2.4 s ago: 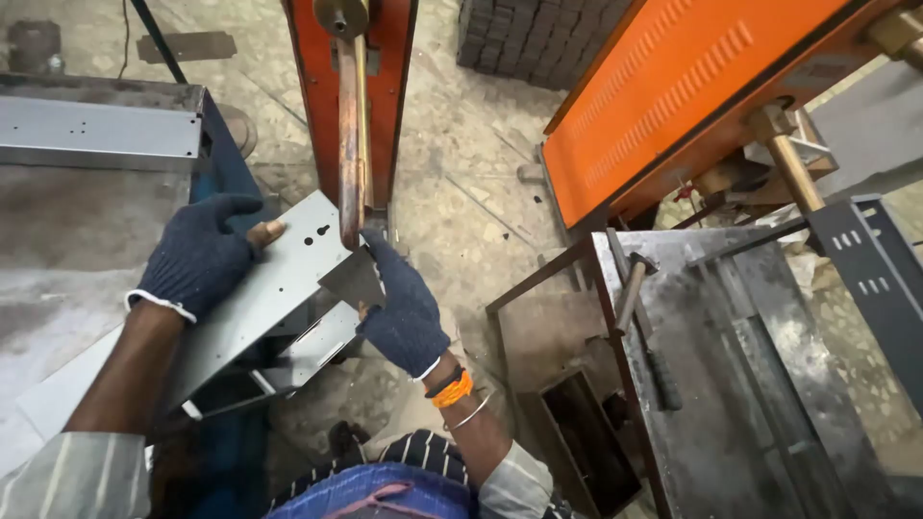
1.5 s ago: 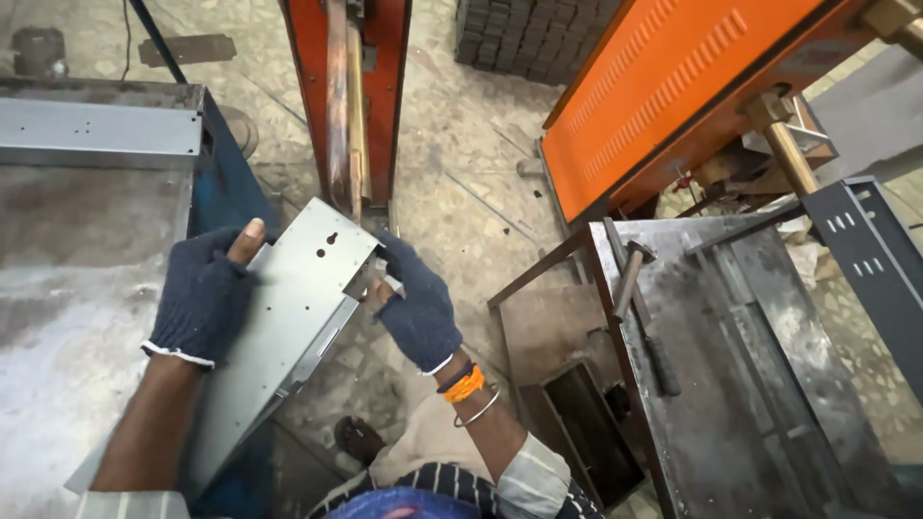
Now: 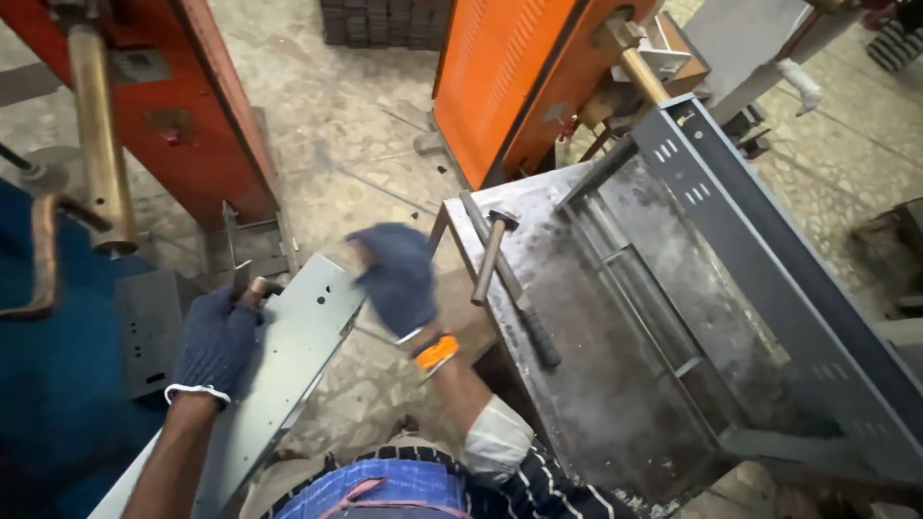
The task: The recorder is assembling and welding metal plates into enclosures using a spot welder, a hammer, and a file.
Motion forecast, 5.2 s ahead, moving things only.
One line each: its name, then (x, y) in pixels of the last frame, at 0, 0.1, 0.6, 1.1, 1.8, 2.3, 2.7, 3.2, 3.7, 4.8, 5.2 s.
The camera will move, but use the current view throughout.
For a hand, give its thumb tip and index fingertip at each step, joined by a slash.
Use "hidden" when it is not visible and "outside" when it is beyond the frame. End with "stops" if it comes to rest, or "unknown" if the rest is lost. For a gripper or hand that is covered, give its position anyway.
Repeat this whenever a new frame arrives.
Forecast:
grey sheet-metal enclosure frame: (260, 392) (280, 378) (301, 348) (283, 352) (270, 374) (267, 371) (257, 371) (247, 377) (244, 389) (255, 391) (267, 388)
hammer: (490, 252) (490, 252) (485, 241) (433, 317) (361, 299) (335, 303) (318, 301) (317, 304) (332, 265) (390, 321) (489, 234)
small flat metal strip: (241, 278) (246, 269) (256, 235) (239, 230) (225, 251) (224, 253) (202, 254) (181, 260) (182, 277) (191, 289) (194, 305)
left hand: (263, 284)/(267, 297) (270, 273)/(271, 291) (284, 241)/(297, 251) (267, 231)/(282, 241) (248, 253)/(268, 273) (246, 253)/(259, 281) (222, 255)/(246, 265) (205, 256)/(234, 269) (205, 272)/(227, 296) (217, 284)/(226, 323) (219, 300)/(223, 339)
right hand: (354, 258)/(351, 242) (437, 250)/(448, 230) (480, 269)/(476, 264) (415, 319)/(436, 303) (352, 310)/(375, 288) (330, 318)/(353, 286) (318, 319)/(338, 287) (327, 320)/(337, 285) (336, 275)/(352, 250) (390, 282)/(386, 282) (464, 236)/(485, 220)

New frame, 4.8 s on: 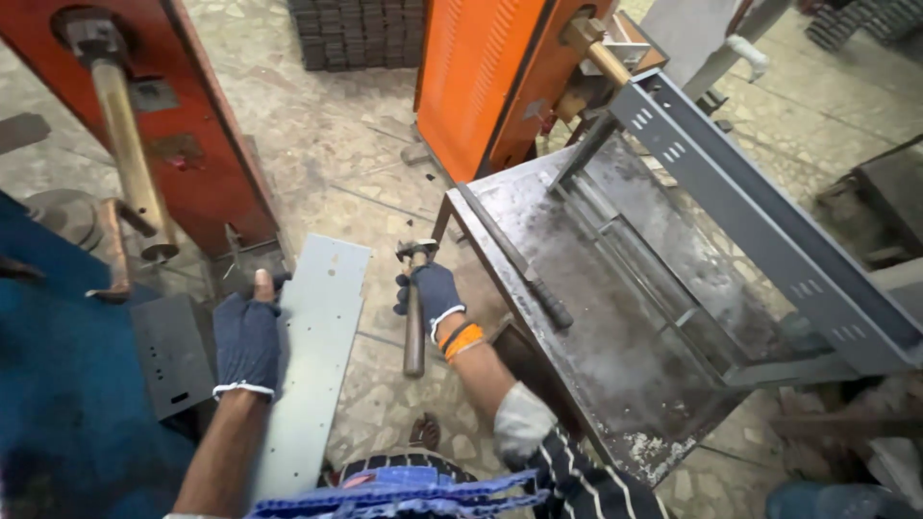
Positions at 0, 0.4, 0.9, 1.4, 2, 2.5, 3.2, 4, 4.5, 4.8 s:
grey sheet-metal enclosure frame: (306, 368) (314, 368) (334, 366) (298, 359) (411, 348) (565, 286) (657, 265) (668, 240) stops
hammer: (415, 300) (491, 218) (479, 222) (479, 222) (479, 222) (479, 222) (479, 222) (479, 222) (479, 222) (478, 233)
small flat metal strip: (241, 280) (242, 297) (288, 279) (334, 254) (282, 144) (395, 184) (454, 225) (482, 228) (417, 240) (379, 261)
left hand: (265, 272)/(272, 311) (265, 289)/(268, 328) (310, 276)/(316, 291) (353, 267)/(366, 289) (312, 149)/(344, 171) (417, 188)/(440, 217) (471, 227)/(490, 252) (499, 230)/(513, 263) (435, 241)/(454, 271) (397, 260)/(421, 288)
right hand: (410, 266)/(405, 267) (469, 223)/(485, 207) (424, 306)/(413, 262) (429, 358)/(429, 347) (437, 363)/(471, 351) (576, 260)/(602, 250) (643, 214)/(664, 209) (643, 196)/(655, 170) (521, 237)/(523, 222) (461, 250)/(485, 248)

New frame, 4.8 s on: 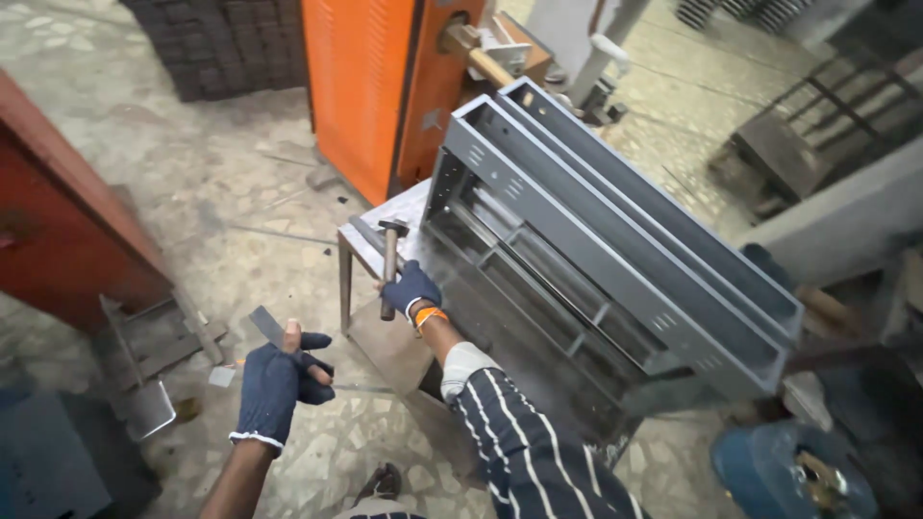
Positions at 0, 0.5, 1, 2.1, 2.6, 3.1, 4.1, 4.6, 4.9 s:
hammer: (389, 264) (398, 252) (406, 253) stops
long flat file with black handle: (375, 245) (375, 245) (400, 264) outside outside outside outside outside outside
small flat metal strip: (268, 326) (237, 321) (258, 336) outside outside outside outside outside outside
left hand: (288, 322)/(325, 344) (255, 314)/(297, 331) (273, 328)/(310, 348) outside outside outside outside outside outside
right hand: (376, 284)/(403, 275) (411, 287)/(414, 269) (434, 281)/(435, 263) (211, 369)/(206, 332) (99, 386)/(62, 354) (48, 364)/outside (34, 346)/outside (46, 363)/(7, 347) outside

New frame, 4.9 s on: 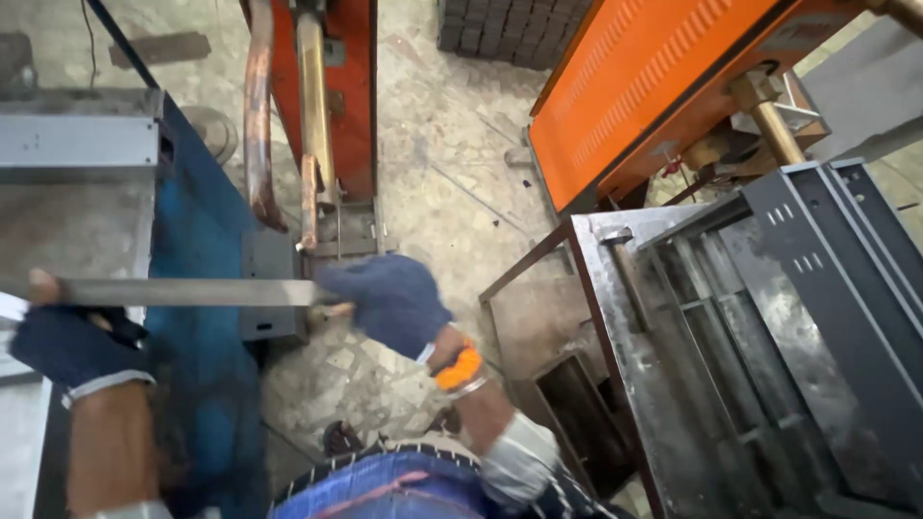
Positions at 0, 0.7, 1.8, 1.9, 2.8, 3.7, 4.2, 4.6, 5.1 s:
grey sheet-metal enclosure frame: (20, 396) (20, 396) (20, 396) (20, 396) (20, 396) (20, 396) (20, 396) outside outside
long flat file with black handle: (195, 293) (281, 259) (294, 230) (327, 234) (208, 280) (618, 277) (616, 307) stops
small flat metal strip: (168, 261) (130, 261) (99, 228) (144, 243) (6, 280) (361, 326) (233, 349) (25, 432) (131, 406)
left hand: (185, 248)/(193, 274) (176, 249)/(188, 294) (200, 238)/(204, 281) (185, 234)/(191, 277) (187, 280)/(189, 313) (375, 331)/(392, 350) (246, 352)/(275, 367) (38, 439)/(23, 451) (137, 420)/(124, 432)
right hand: (349, 302)/(321, 276) (424, 268)/(415, 241) (439, 236)/(436, 202) (450, 233)/(450, 199) (351, 297)/(367, 258) (615, 319)/(633, 307) (489, 307)/(498, 284) (222, 406)/(215, 381) (207, 392)/(203, 372)

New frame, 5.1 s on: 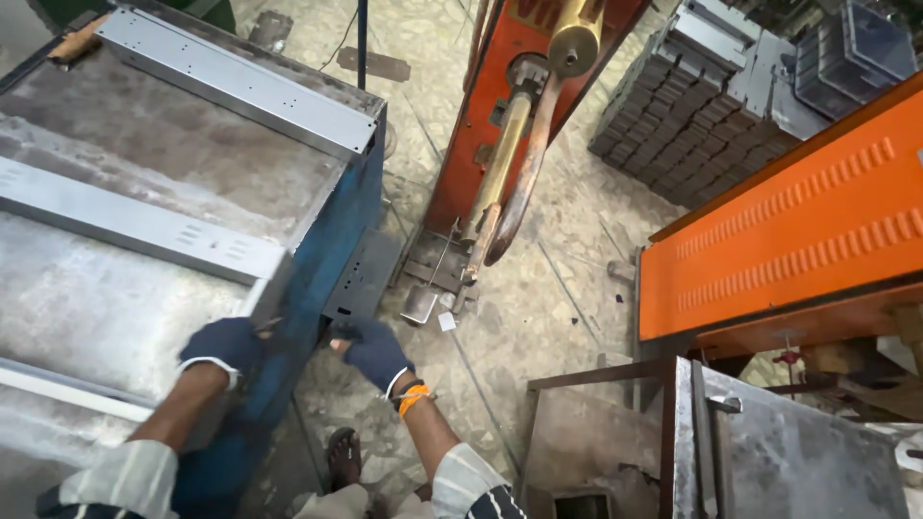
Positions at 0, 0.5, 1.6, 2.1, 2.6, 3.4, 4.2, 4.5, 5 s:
grey sheet-metal enclosure frame: (127, 317) (385, 366) outside outside (666, 423) (588, 360) (614, 352) (594, 336) (523, 295)
small flat metal strip: (268, 324) (510, 368) (486, 401) (451, 339) (466, 301) hidden hidden (472, 240) (470, 235)
left hand: (268, 337)/(252, 341) (512, 382)/(491, 395) (498, 407)/(511, 438) (466, 348)/(477, 381) (460, 305)/(477, 342) (474, 245)/(487, 230) (495, 267)/(495, 237) (498, 256)/(490, 222) (491, 248)/(496, 214)
right hand: (333, 345)/(335, 327) (508, 365)/(484, 365) (546, 390)/(515, 362) (515, 328)/(500, 301) (486, 338)/(544, 273) (484, 354)/(540, 279) (487, 348)/(542, 282) (487, 348)/(542, 280) (480, 342)/(534, 270)

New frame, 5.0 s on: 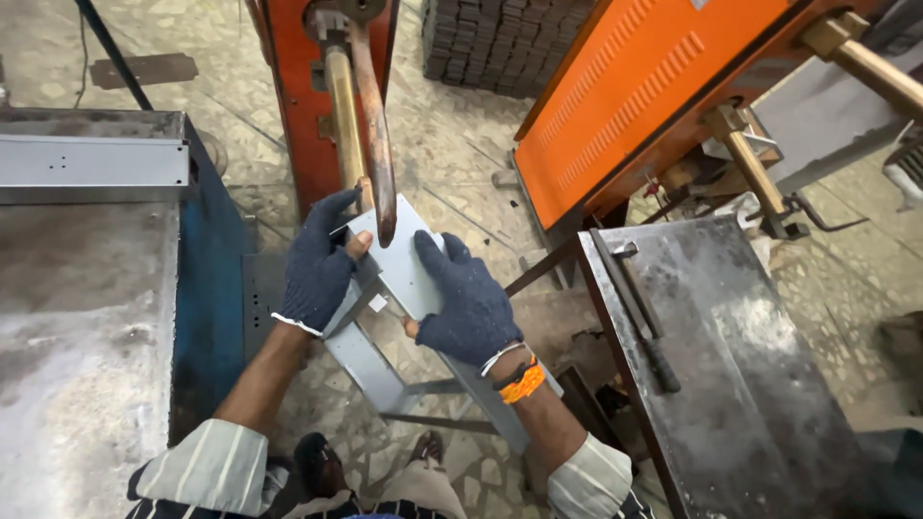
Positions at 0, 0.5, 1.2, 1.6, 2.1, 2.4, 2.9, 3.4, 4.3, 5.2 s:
grey sheet-metal enclosure frame: (415, 314) (429, 312) (436, 312) (436, 312) (437, 317) (436, 315) (439, 320) (443, 319) (443, 319) (429, 299)
left hand: (369, 234)/(355, 196) (355, 231)/(357, 206) (356, 237)/(354, 220) (354, 240)/(354, 229) (356, 245)/(356, 228) (358, 247)/(355, 228) (399, 262)/(357, 229) (401, 262)/(360, 229) (396, 263)/(357, 233) (392, 240)/(341, 209)
right hand: (408, 328)/(422, 233) (414, 325)/(424, 232) (424, 328)/(430, 242) (422, 330)/(428, 245) (422, 333)/(428, 248) (420, 330)/(430, 244) (423, 334)/(432, 249) (419, 334)/(432, 246) (424, 334)/(431, 247) (406, 309)/(417, 225)

